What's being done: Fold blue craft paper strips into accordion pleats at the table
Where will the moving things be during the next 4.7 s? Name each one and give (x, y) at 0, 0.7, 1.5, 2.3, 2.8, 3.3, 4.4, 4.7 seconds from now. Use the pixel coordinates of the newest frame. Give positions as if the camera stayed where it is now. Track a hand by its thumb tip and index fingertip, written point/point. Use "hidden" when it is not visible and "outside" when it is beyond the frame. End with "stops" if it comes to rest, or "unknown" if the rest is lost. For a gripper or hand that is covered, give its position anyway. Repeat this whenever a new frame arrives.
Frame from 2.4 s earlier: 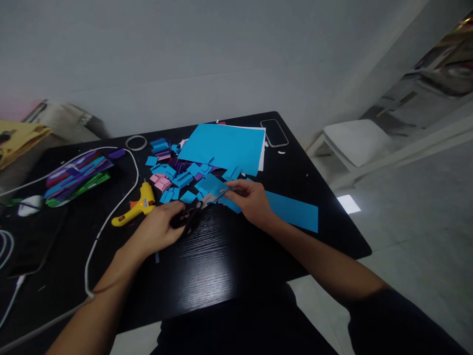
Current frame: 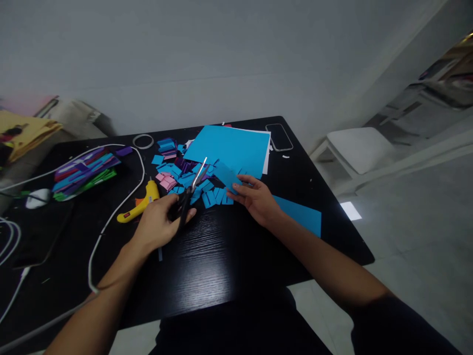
black-handled scissors: hidden (205, 206) (206, 207) (205, 207) (205, 206) (205, 206) (201, 197) (202, 194)
small blue paper piece: (231, 180) (230, 188) (230, 189) (230, 188) (231, 189) (232, 190) (232, 192) (228, 195)
right hand: (233, 185)/(236, 177) (230, 190)/(235, 183) (229, 191)/(232, 184) (229, 191)/(232, 185) (229, 190)/(232, 184) (229, 191)/(232, 184) (227, 191)/(233, 185) (227, 192)/(228, 188)

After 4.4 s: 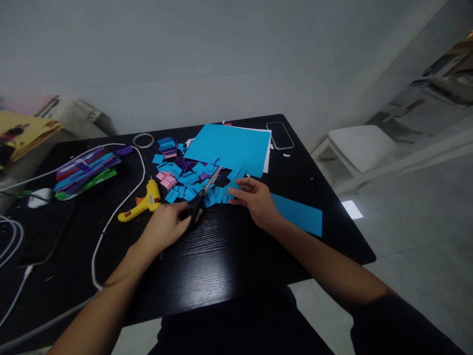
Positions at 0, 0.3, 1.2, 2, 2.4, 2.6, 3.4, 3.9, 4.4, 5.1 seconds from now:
small blue paper piece: (233, 190) (228, 194) (216, 213) (214, 217) (215, 217) (216, 218) (217, 214) (221, 218) (216, 211) (217, 215)
left hand: (201, 211)/(185, 223) (199, 208)/(191, 210) (217, 219)/(206, 229) (214, 222)/(208, 230) (215, 221)/(207, 230) (215, 222)/(206, 230) (216, 223)/(207, 230) (218, 224)/(211, 231) stops
right hand: (228, 189)/(234, 183) (227, 191)/(229, 186) (214, 214)/(216, 210) (214, 216)/(216, 214) (214, 215)/(215, 213) (216, 216)/(215, 213) (220, 217)/(213, 209) (217, 214)/(216, 211) (215, 213)/(219, 205) (213, 214)/(219, 211)

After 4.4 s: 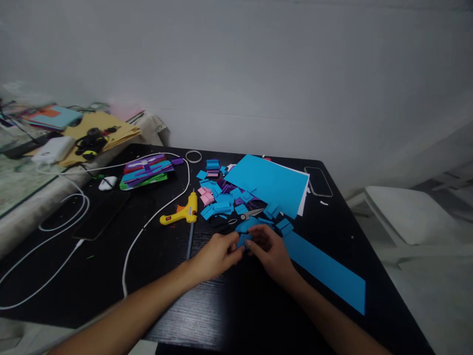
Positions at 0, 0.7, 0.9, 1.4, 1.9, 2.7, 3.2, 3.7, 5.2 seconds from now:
yellow hot glue gun: (186, 211) (186, 211) (186, 211) (186, 211) (188, 209) (205, 214) (210, 222) (211, 221) (212, 226)
small blue paper piece: (245, 240) (245, 244) (244, 244) (245, 240) (253, 236) (253, 233) (246, 236) (242, 237) (240, 232)
left hand: (243, 249)/(233, 255) (244, 251)/(236, 259) (244, 252)/(233, 259) (247, 250)/(237, 259) (182, 214)/(182, 203) (209, 219)/(205, 220) (212, 229)/(205, 230) stops
right hand: (245, 242)/(248, 234) (243, 242)/(247, 240) (243, 243)/(246, 240) (246, 240)/(251, 234) (256, 236)/(255, 236) (249, 237)/(253, 230) (247, 236)/(248, 231) (245, 239)/(245, 234) (243, 239)/(244, 232)

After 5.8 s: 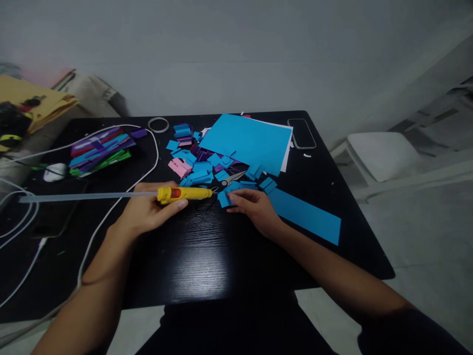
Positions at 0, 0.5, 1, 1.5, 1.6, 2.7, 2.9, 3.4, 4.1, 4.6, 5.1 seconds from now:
yellow hot glue gun: (180, 194) (178, 188) (182, 192) (188, 200) (188, 200) (189, 203) (189, 203) (189, 202) (186, 201) (137, 167) (161, 192)
small blue paper piece: (225, 199) (232, 203) (235, 202) (228, 205) (227, 206) (221, 213) (219, 214) (219, 213) (220, 210) (225, 212) (231, 208)
left hand: (186, 200)/(177, 205) (182, 194)/(174, 196) (187, 197)/(182, 198) (195, 206)/(190, 205) unknown
right hand: (230, 197)/(229, 196) (229, 205)/(234, 194) (233, 204)/(232, 197) (231, 208)/(233, 207) (231, 209)/(231, 208) (227, 214)/(231, 210) (225, 215)/(228, 209) (225, 213)/(223, 210) (226, 211)/(227, 207) (230, 210)/(231, 200) (234, 207)/(232, 200)

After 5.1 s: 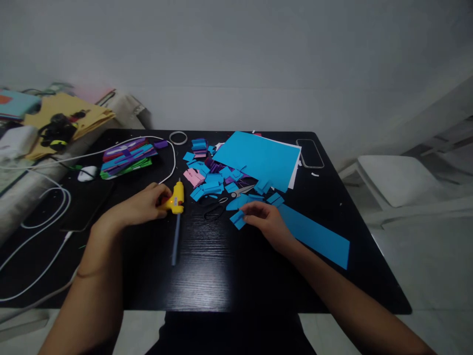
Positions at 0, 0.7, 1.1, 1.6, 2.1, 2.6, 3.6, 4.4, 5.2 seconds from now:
small blue paper piece: (238, 220) (231, 223) (230, 224) (237, 238) stops
left hand: (165, 210)/(168, 200) (234, 226)/(230, 228) (234, 227)/(228, 231) (227, 242)/(236, 238) (213, 250)/(237, 243) (210, 251)/(237, 244) (214, 251)/(235, 241) (213, 254)/(236, 247) (218, 249)/(235, 241)
right hand: (241, 219)/(240, 212) (233, 224)/(234, 218) (234, 227)/(232, 222) (248, 239)/(239, 241) (253, 249)/(238, 243) (254, 252)/(237, 244) stops

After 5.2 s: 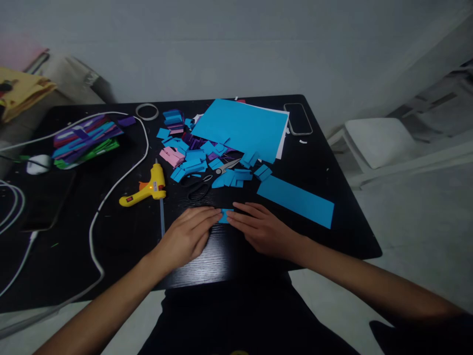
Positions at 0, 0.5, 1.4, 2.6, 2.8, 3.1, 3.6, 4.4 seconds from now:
left hand: (208, 227)/(224, 217) (208, 216)/(209, 206) (201, 206)/(202, 206) (221, 222)/(224, 223) (222, 229)/(224, 234) (188, 202)/(188, 210) (201, 228)/(218, 216) (215, 228)/(226, 210)

